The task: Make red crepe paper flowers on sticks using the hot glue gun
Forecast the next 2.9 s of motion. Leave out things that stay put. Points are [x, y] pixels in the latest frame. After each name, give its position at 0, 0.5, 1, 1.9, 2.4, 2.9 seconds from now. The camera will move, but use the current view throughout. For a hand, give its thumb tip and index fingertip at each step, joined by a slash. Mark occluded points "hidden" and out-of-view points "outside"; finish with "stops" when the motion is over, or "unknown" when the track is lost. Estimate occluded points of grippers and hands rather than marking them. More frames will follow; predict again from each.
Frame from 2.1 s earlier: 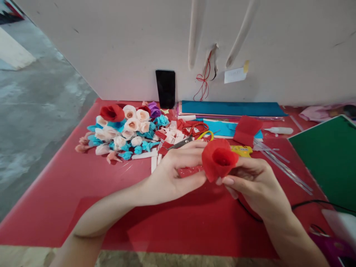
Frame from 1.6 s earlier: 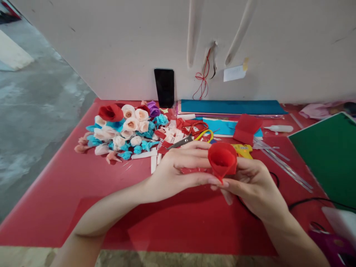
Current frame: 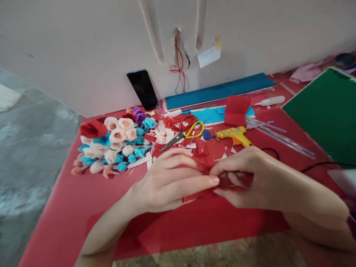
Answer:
red crepe paper flower on a stick: [199, 191] [202, 183] [199, 184] [184, 172] [177, 178] [170, 176]
yellow hot glue gun: [235, 133] [235, 133] [235, 133] [235, 133] [235, 134] [259, 114]
left hand: [209, 189]/[215, 183] [205, 187]/[203, 189] [202, 186]/[200, 191] [190, 180]/[191, 180] [175, 183]/[176, 181] [166, 178]/[168, 176]
right hand: [222, 188]/[214, 188] [222, 185]/[214, 187] [217, 187]/[210, 187] [237, 134]/[242, 141] [237, 143]/[238, 140] [259, 126]/[255, 128]

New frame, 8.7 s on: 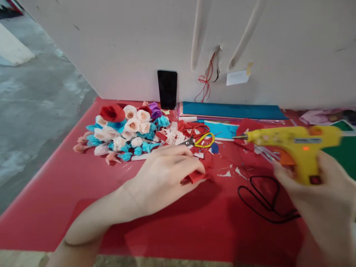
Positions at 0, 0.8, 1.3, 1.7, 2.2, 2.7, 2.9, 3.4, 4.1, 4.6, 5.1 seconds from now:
red crepe paper flower on a stick: [197, 177] [209, 182] [215, 190] [217, 194] [222, 188] [223, 194] [222, 193] [220, 194] [216, 167] [218, 160] [219, 162]
yellow hot glue gun: [300, 145] [246, 154] stops
left hand: [202, 171]/[199, 174] [212, 184]/[207, 183] [216, 194]/[215, 190] [219, 198]/[220, 194] [214, 194]/[218, 194] [217, 205]/[216, 206] [217, 204]/[215, 206] [223, 204]/[219, 203] [214, 178]/[226, 155] [226, 177]/[220, 169] [224, 181]/[224, 176]
right hand: [267, 160]/[285, 159] [258, 154]/[263, 150] [251, 225]/[242, 221] [239, 214]/[232, 210] [244, 208]/[234, 208] [249, 201]/[241, 201] [257, 198]/[249, 188] [229, 199]/[227, 191] [219, 174]/[216, 171] [220, 174]/[215, 166] [224, 175]/[215, 174]

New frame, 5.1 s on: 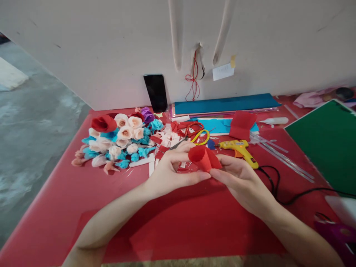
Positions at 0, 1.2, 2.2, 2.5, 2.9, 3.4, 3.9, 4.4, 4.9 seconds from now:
red crepe paper flower on a stick: [204, 159] [195, 167] [191, 162] [192, 165] [194, 169] [198, 176] [203, 178] [203, 174] [192, 164]
left hand: [210, 176]/[210, 172] [214, 181]/[211, 170] [209, 179]/[206, 166] [208, 179]/[209, 166] [215, 181]/[216, 166] [209, 188]/[211, 171] [213, 183]/[216, 179] [212, 180]/[215, 175] [199, 168]/[203, 162]
right hand: [209, 171]/[202, 170] [225, 177]/[220, 173] [220, 176]/[217, 165] [216, 176]/[211, 166] [214, 172]/[208, 169] [219, 179]/[214, 178] [222, 178]/[220, 182] [230, 181]/[225, 174] [248, 144]/[249, 143]

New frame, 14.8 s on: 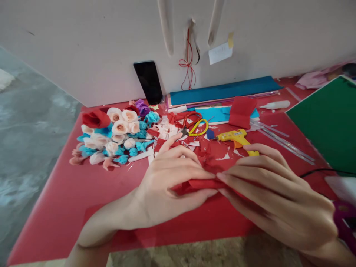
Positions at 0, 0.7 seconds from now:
left hand: [212, 184]/[213, 181] [215, 191]/[213, 183]
right hand: [225, 184]/[224, 183] [243, 182]/[227, 192]

